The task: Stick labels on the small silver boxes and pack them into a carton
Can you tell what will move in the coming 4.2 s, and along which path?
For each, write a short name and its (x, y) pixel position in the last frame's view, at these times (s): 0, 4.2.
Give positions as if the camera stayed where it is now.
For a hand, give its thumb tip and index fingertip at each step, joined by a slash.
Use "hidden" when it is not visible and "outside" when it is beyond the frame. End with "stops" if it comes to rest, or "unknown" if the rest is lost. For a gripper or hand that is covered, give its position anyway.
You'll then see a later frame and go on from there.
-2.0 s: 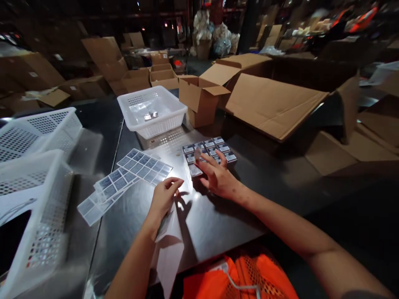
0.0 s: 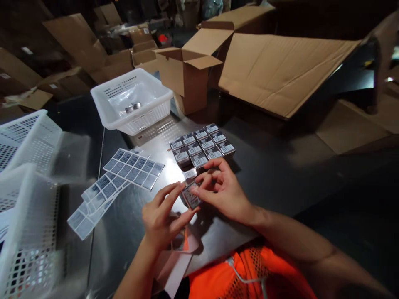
small silver box: (192, 196) (189, 179)
white label backing sheet: (175, 257) (141, 235)
dark square label: (193, 195) (189, 179)
left hand: (193, 205)/(184, 185) (202, 203)/(185, 175)

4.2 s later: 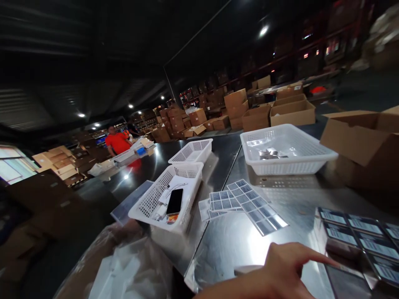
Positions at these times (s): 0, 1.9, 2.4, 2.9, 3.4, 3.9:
small silver box: (349, 284) outside outside outside outside outside
white label backing sheet: (248, 271) (250, 269) outside outside outside outside
dark square label: (349, 283) outside outside outside outside outside
left hand: outside/(334, 269) outside/(330, 272) outside/(331, 274) outside/(355, 290) stops

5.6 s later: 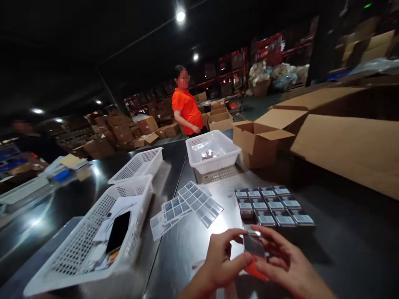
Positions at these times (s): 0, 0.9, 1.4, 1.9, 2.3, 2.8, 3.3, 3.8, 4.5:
small silver box: (255, 252) (257, 251) (252, 254) (279, 280) (377, 236) (357, 240) stops
white label backing sheet: (215, 282) (218, 292) (221, 292) (223, 292) (212, 270) (210, 274) (212, 267) (215, 266) (221, 291)
left hand: (253, 260)/(247, 232) (263, 274)/(251, 242) unknown
right hand: (254, 253)/(249, 228) (257, 269)/(248, 236) outside/(244, 238) outside/(267, 254) (353, 232)/(384, 228) (299, 246)/(316, 229) (224, 249)/(223, 227) (233, 243)/(233, 234) (235, 250)/(231, 240)

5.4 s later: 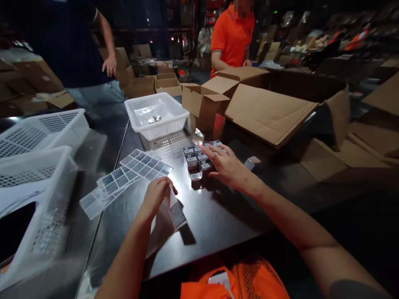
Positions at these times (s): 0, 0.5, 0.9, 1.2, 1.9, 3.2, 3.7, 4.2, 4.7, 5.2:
small silver box: (206, 166) (195, 186) (190, 190) (196, 193) (197, 195) (166, 176) (163, 174) (193, 183) (190, 190) (195, 190)
white label backing sheet: (175, 209) (164, 220) (164, 220) (164, 220) (164, 220) (179, 206) (176, 202) (152, 212) stops
dark square label: (198, 140) (195, 173) (207, 175) (200, 187) (199, 191) (167, 173) (164, 172) (187, 182) hidden hidden
dark square label: (178, 216) (175, 240) (175, 240) (175, 240) (175, 240) hidden hidden (215, 154) (194, 173) (199, 186)
left hand: (170, 184)/(173, 190) (197, 195)/(189, 177) (197, 194)/(191, 177) (199, 199)/(196, 180) (201, 199)/(197, 181) (173, 175)/(158, 165) (171, 171)/(158, 168) (195, 190)/(192, 175) (193, 199)/(187, 177) (196, 199)/(192, 179)
right hand: (211, 170)/(199, 148) (204, 185)/(196, 185) (217, 175)/(219, 173) (204, 185)/(203, 171) (203, 185)/(206, 170) (179, 207)/(175, 198) (190, 208)/(191, 207) (196, 192)/(208, 164) (198, 195)/(200, 177) (204, 178)/(204, 172)

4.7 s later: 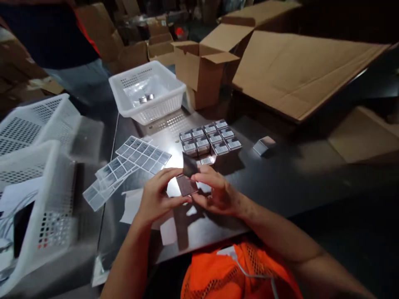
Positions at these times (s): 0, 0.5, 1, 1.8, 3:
small silver box: (186, 184) (192, 182) (193, 185) (194, 185) (250, 184)
dark square label: (190, 165) (195, 179) (194, 185) (194, 185) hidden
left hand: (190, 195)/(182, 170) (193, 194)/(187, 173) (195, 195)/(190, 174) (197, 195)/(190, 174) (179, 190)/(179, 182)
right hand: (195, 192)/(192, 177) (200, 175)/(200, 166) (195, 180)/(201, 157) (196, 181)/(203, 158) (246, 189)/(248, 169)

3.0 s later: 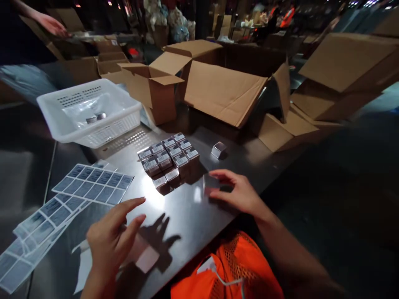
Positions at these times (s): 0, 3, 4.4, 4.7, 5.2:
small silver box: (211, 186) (223, 162) stops
sheet of dark labels: (94, 184) (68, 211) (71, 268) (93, 246) (87, 251)
left hand: (140, 214)/(140, 204) outside (79, 224)/(95, 204) (116, 192)/(121, 192) (118, 201)/(128, 195)
right hand: (208, 192)/(207, 173) (91, 208)/(91, 195) (130, 224)/(127, 213) (140, 212)/(137, 208) (145, 215)/(145, 220)

